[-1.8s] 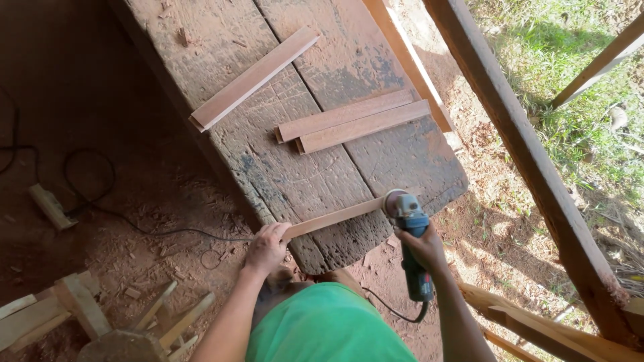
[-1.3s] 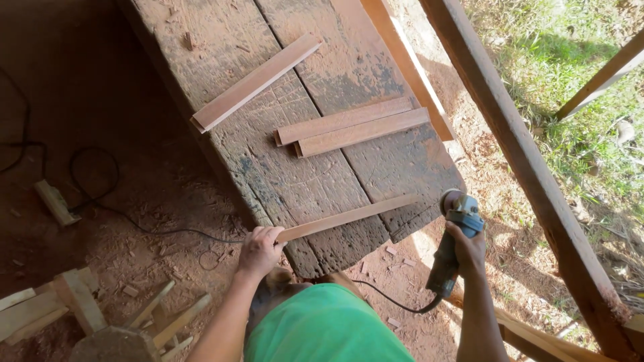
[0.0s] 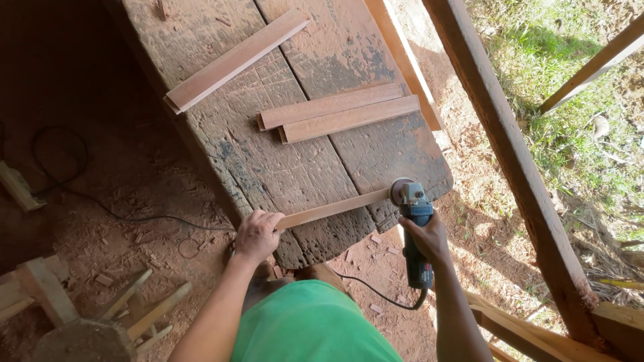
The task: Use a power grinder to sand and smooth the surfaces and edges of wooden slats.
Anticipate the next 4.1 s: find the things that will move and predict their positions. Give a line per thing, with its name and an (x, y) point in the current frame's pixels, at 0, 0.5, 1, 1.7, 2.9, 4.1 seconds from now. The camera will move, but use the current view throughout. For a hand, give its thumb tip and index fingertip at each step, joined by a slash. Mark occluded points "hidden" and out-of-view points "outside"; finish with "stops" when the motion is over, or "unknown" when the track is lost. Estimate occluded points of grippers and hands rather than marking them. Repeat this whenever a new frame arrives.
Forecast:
blue angle grinder: (418, 223) (389, 230) (336, 240) (342, 240) (342, 234) (376, 232)
wooden slat: (344, 206) (349, 204) (347, 200) (351, 199) (347, 193) (340, 207)
left hand: (282, 230)/(283, 217) (284, 226)/(287, 216) (284, 225)/(284, 215) (280, 229)/(272, 214) (277, 220)/(271, 210) (274, 229)/(269, 215)
right hand: (390, 218)/(411, 217) (359, 234)/(382, 225) (310, 252)/(332, 232) (312, 246)/(339, 236) (313, 239)/(339, 230) (358, 235)/(373, 222)

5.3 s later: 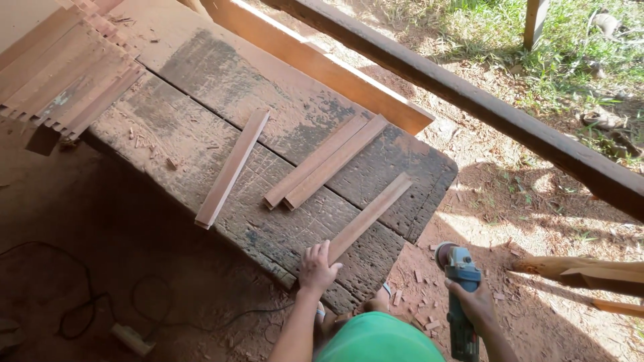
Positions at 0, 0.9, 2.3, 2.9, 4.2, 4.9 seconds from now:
blue angle grinder: (463, 288) (438, 250) (352, 281) (401, 250) (432, 215) (367, 258)
wooden slat: (364, 219) (357, 243) (358, 240) (354, 244) (362, 234) (366, 221)
left hand: (338, 262)/(327, 242) (318, 282)/(319, 263) (310, 289)/(310, 276) (306, 295)/(307, 280) (320, 281)/(312, 271) (321, 276)/(311, 266)
right hand: (446, 284)/(459, 276) (420, 251)/(435, 237) (335, 297)/(346, 264) (373, 258)/(392, 242) (407, 217)/(427, 212) (343, 272)/(365, 254)

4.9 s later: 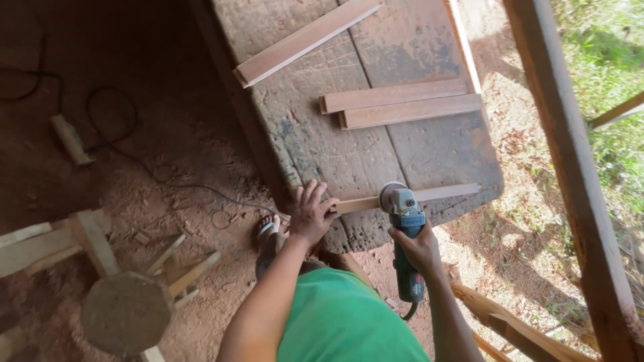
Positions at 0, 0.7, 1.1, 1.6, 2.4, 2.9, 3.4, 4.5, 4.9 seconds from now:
blue angle grinder: (408, 232) (363, 236) (363, 238) (434, 236) (394, 241) (464, 234) (507, 257) (461, 251) (456, 242)
wooden slat: (419, 196) (400, 198) (401, 197) (403, 201) (405, 202) (403, 201) (408, 204) (385, 209) (381, 209)
left hand: (338, 214)/(336, 200) (333, 212)/(333, 199) (333, 210)/(331, 199) (337, 214)/(333, 197) (335, 213)/(334, 202) (339, 214)/(334, 201) (347, 221)/(341, 194) (321, 225)/(321, 201) (313, 228)/(317, 204)
right hand: (379, 230)/(403, 226) (337, 241)/(362, 221) (339, 242)/(362, 219) (410, 223)/(428, 227) (372, 241)/(392, 224) (439, 224)/(458, 224) (496, 233)/(505, 244) (449, 244)/(462, 240) (437, 231)/(453, 232)

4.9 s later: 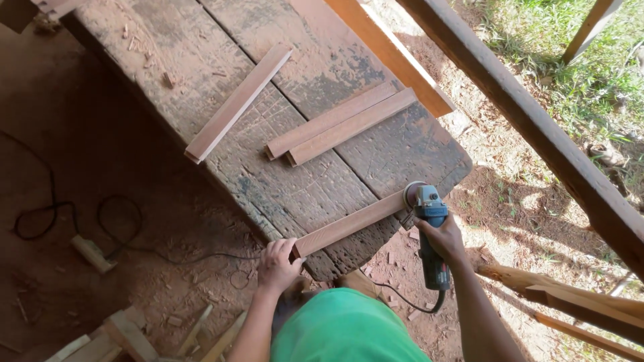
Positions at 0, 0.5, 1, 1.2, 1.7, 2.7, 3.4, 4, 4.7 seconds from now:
blue angle grinder: (433, 225) (393, 240) (344, 256) (332, 257) (321, 260) (383, 239) (417, 227) (455, 220) (386, 239)
left hand: (300, 262)/(295, 239) (301, 257)/(297, 236) (296, 257)/(290, 234) (288, 256)/(288, 232) (279, 256)/(285, 233) (299, 245)/(283, 237) (300, 246)/(285, 238) (301, 263)/(282, 238) (294, 260)/(286, 236)
right hand: (408, 222)/(429, 216) (366, 244)/(388, 230) (322, 266)/(341, 238) (311, 268)/(332, 238) (302, 274)/(320, 242) (357, 247)/(377, 224) (393, 228)/(414, 216) (440, 215)/(451, 209) (359, 245)/(381, 231)

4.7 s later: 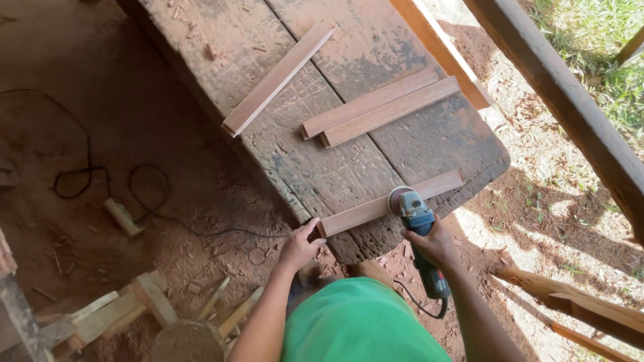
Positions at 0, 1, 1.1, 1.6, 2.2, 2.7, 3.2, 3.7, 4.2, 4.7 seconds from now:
blue angle grinder: (422, 231) (356, 245) (354, 247) (396, 238) (439, 223) (466, 215) (488, 212) (529, 250) (502, 284) (500, 282)
wooden slat: (384, 205) (388, 201) (389, 201) (397, 201) (390, 204) (390, 205) (392, 208) (364, 210) (401, 199) (379, 198)
left hand: (325, 244)/(318, 220) (319, 243)/(317, 218) (320, 243)/(318, 218) (335, 236)/(320, 222) (330, 234)/(321, 224) (332, 234)/(323, 224) (336, 235)/(326, 225) (310, 233)/(296, 237) (404, 204)/(395, 189) (376, 190)/(383, 199)
right hand: (394, 234)/(416, 222) (336, 255)/(353, 228) (335, 257)/(352, 228) (369, 243)/(389, 220) (421, 226)/(436, 207) (449, 216)/(463, 200) (471, 212)/(487, 198) (515, 240)/(524, 241) (490, 275)/(502, 271) (490, 273)/(498, 273)

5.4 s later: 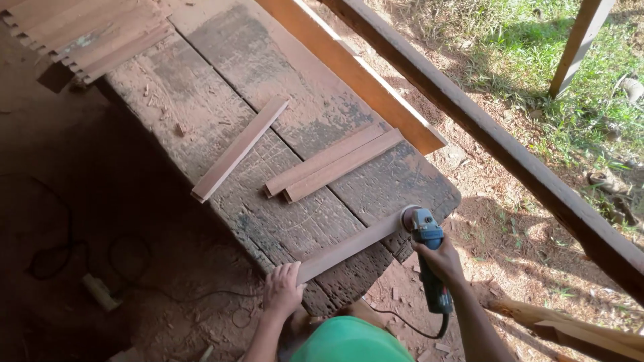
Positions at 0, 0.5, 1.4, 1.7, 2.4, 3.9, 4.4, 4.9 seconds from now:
blue angle grinder: (429, 248) (415, 249) (340, 276) (383, 256) (430, 240) (321, 273) (345, 257) (360, 254)
wooden slat: (354, 244) (356, 243) (361, 237) (355, 242) (357, 237) (345, 225) (347, 220) (342, 229)
left hand: (302, 283)/(296, 262) (298, 283)/(293, 264) (302, 282)/(300, 262) (302, 282)/(300, 261) (302, 283)/(290, 262) (303, 270)/(293, 252) stops
right hand: (414, 248)/(429, 236) (397, 250)/(411, 238) (323, 288)/(337, 259) (358, 263)/(375, 246) (400, 235)/(423, 233) (296, 285)/(318, 264) (321, 267)/(342, 250) (333, 255)/(356, 247)

